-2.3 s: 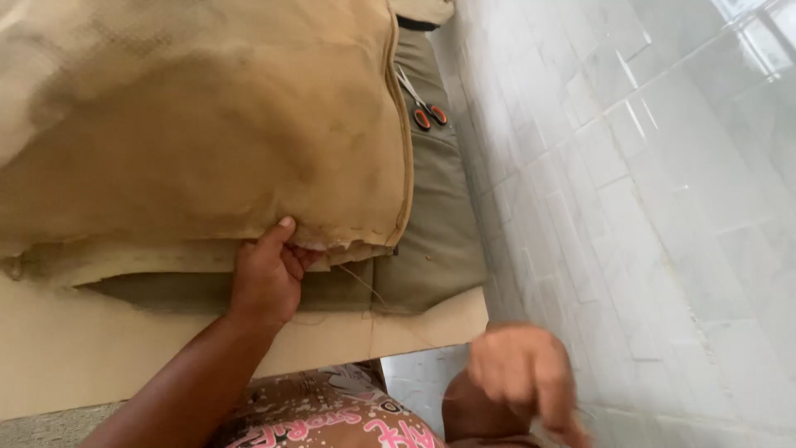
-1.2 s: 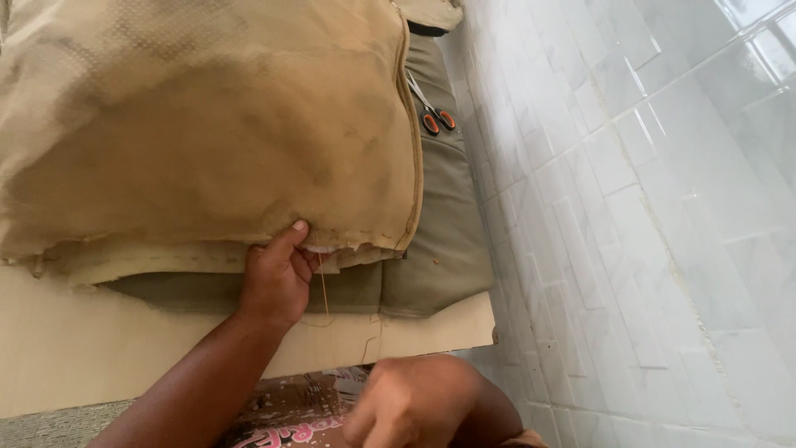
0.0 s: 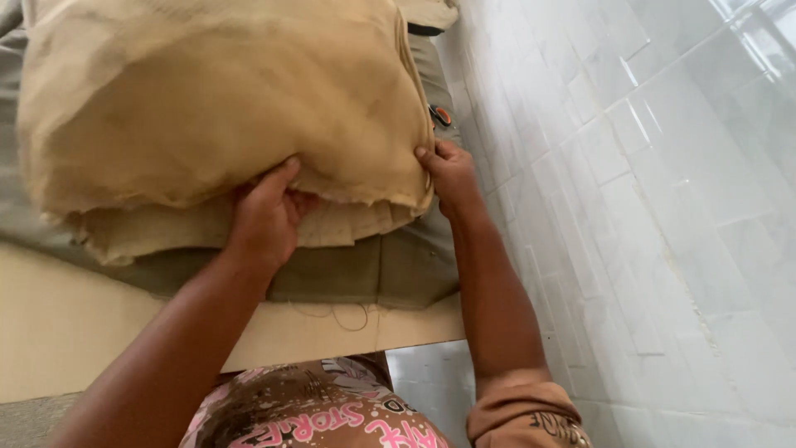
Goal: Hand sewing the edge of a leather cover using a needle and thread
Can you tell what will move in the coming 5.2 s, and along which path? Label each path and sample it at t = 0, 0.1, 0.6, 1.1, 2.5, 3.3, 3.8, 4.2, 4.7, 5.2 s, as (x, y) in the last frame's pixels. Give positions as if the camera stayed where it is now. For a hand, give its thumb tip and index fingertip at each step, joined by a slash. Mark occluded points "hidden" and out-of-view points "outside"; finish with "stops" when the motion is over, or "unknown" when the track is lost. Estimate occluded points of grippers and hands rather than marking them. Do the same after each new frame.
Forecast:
tan leather cushion cover: (226, 97) (237, 88) (240, 94) (235, 101) (232, 106) (237, 89) (228, 79) (235, 88) (226, 98) (237, 89)
sewing needle with thread: hidden hidden (345, 187) (347, 192) (323, 188) hidden hidden hidden (273, 293) hidden
left hand: (299, 157)/(301, 153) (311, 160)/(313, 159) (313, 192)/(306, 190) (317, 207)/(307, 198) (304, 191)/(310, 187) (315, 192)/(322, 192) (318, 190)/(320, 216) (328, 202)/(321, 180) (312, 211)/(311, 212) (290, 187)/(306, 188)
right hand: (411, 149)/(412, 141) (411, 152)/(411, 144) (382, 187)/(369, 177) (371, 194)/(366, 190) (344, 191)/(343, 178) (296, 199)/(291, 195) (327, 199)/(323, 203) (319, 195)/(318, 185) (286, 249)/(280, 251) (492, 400)/(467, 403)

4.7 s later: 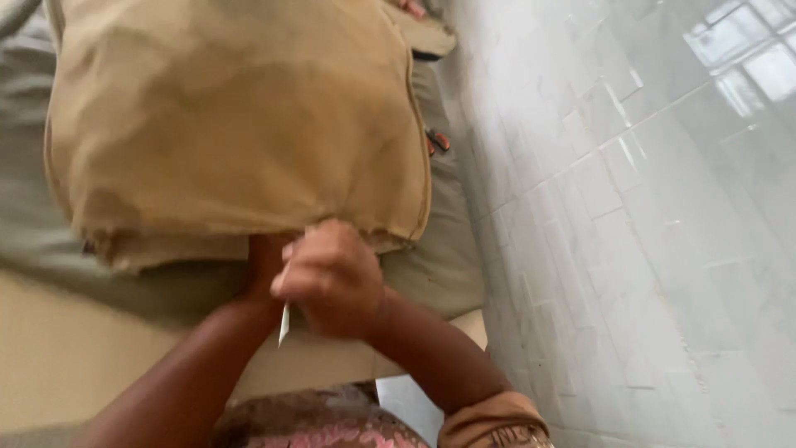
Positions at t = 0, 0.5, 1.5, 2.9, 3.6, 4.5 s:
tan leather cushion cover: (239, 116) (250, 107) stops
sewing needle with thread: (285, 322) hidden hidden (331, 216) (323, 212) (281, 200)
left hand: (318, 230)/(317, 231) (297, 206)/(312, 206) (296, 201)/(316, 198) (305, 220)/(290, 202) (294, 214)/(280, 192) (281, 209)/(292, 200)
right hand: (301, 278)/(293, 279) (504, 441)/(476, 440) (291, 374)/(294, 368) (368, 226)/(351, 219) (345, 217)/(331, 212) (317, 207)/(319, 195)

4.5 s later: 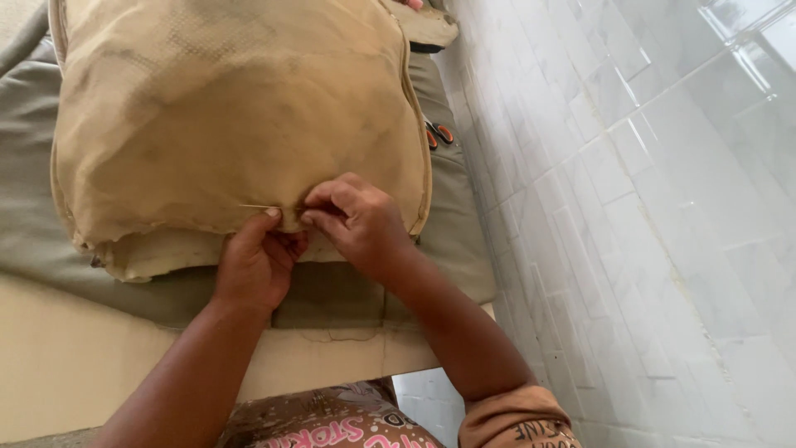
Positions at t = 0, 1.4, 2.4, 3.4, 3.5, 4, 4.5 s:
sewing needle with thread: (271, 207) hidden hidden hidden (316, 225) (295, 217) (284, 215)
left hand: (276, 215)/(288, 206) (285, 243)/(272, 240) (279, 228)/(290, 232) (262, 223)/(261, 200) (261, 225)/(250, 199) (265, 222)/(251, 208) (265, 224)/(253, 216)
right hand: (308, 212)/(309, 200) (174, 265)/(157, 254) (292, 228)/(288, 219) (364, 258)/(344, 248) (347, 238)/(327, 219) (328, 222)/(317, 216) (310, 219)/(302, 217)

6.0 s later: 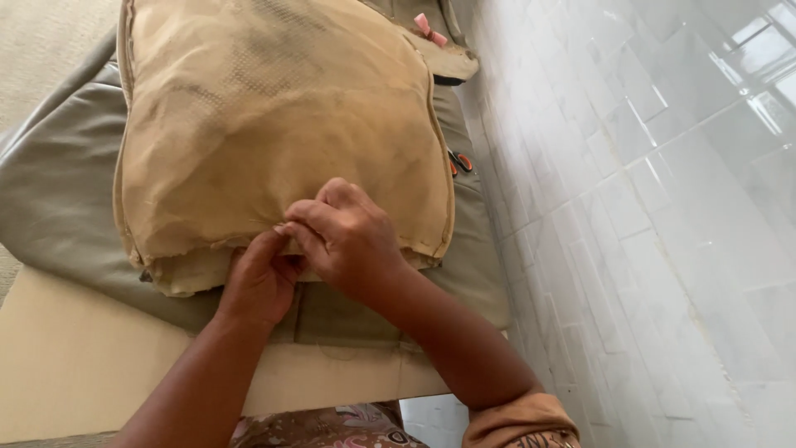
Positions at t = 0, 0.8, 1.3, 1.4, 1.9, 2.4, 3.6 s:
left hand: (284, 230)/(293, 234) (286, 224)/(291, 201) (263, 225)/(280, 212) (267, 228)/(283, 218) (266, 227)/(290, 214) (268, 228)/(280, 212) (252, 241)/(234, 225)
right hand: (287, 226)/(292, 213) (296, 252)/(290, 250) (337, 356)/(340, 351) (317, 290)/(328, 281) (273, 331)/(284, 326) outside/(267, 440) (313, 245)/(305, 247)

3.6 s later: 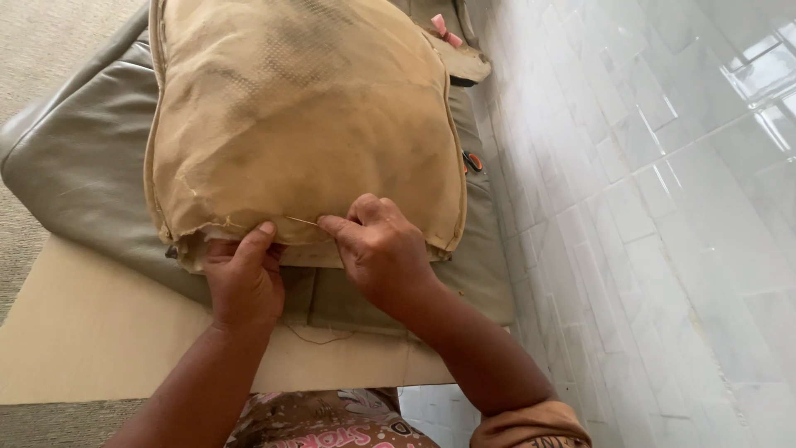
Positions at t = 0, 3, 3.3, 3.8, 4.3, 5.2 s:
tan leather cushion cover: (305, 119) (321, 121) (317, 118) (314, 118) (314, 119) (312, 140)
sewing needle with thread: (305, 221) (172, 305) hidden hidden hidden hidden
left hand: (273, 223)/(257, 206) (193, 216)/(210, 230) (246, 225)/(254, 190) (236, 222)/(250, 185) (225, 214)/(244, 182) (442, 240)/(431, 241)
right hand: (335, 228)/(328, 229) (347, 259)/(349, 254) (389, 303)/(392, 312) (514, 443)/(482, 446) unknown

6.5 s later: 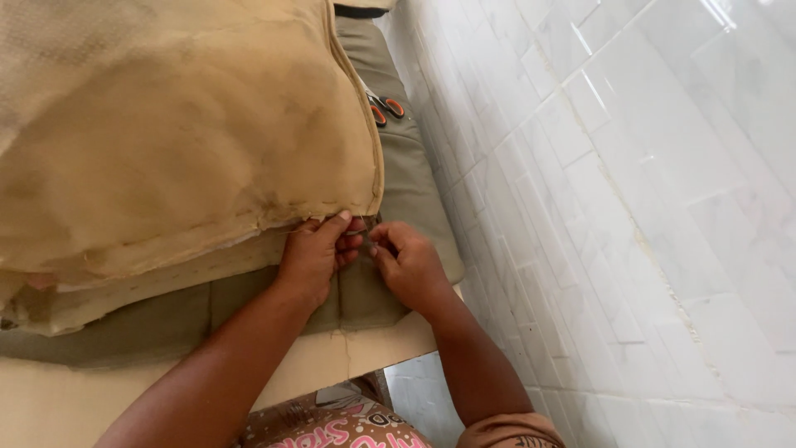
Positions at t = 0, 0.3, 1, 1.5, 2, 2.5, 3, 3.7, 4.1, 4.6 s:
tan leather cushion cover: (174, 131) (175, 131) (176, 132) (176, 133) (176, 134) (175, 132) (173, 131) (174, 131) (171, 131) (159, 118)
right hand: (375, 247)/(372, 236) (371, 244)/(369, 231) (374, 239)/(370, 229) (375, 239)/(373, 229) (374, 239)/(370, 228) (377, 235)/(372, 224) (376, 238)/(372, 228) (377, 238)/(372, 228) (388, 225)/(386, 209) (361, 214)/(367, 212)

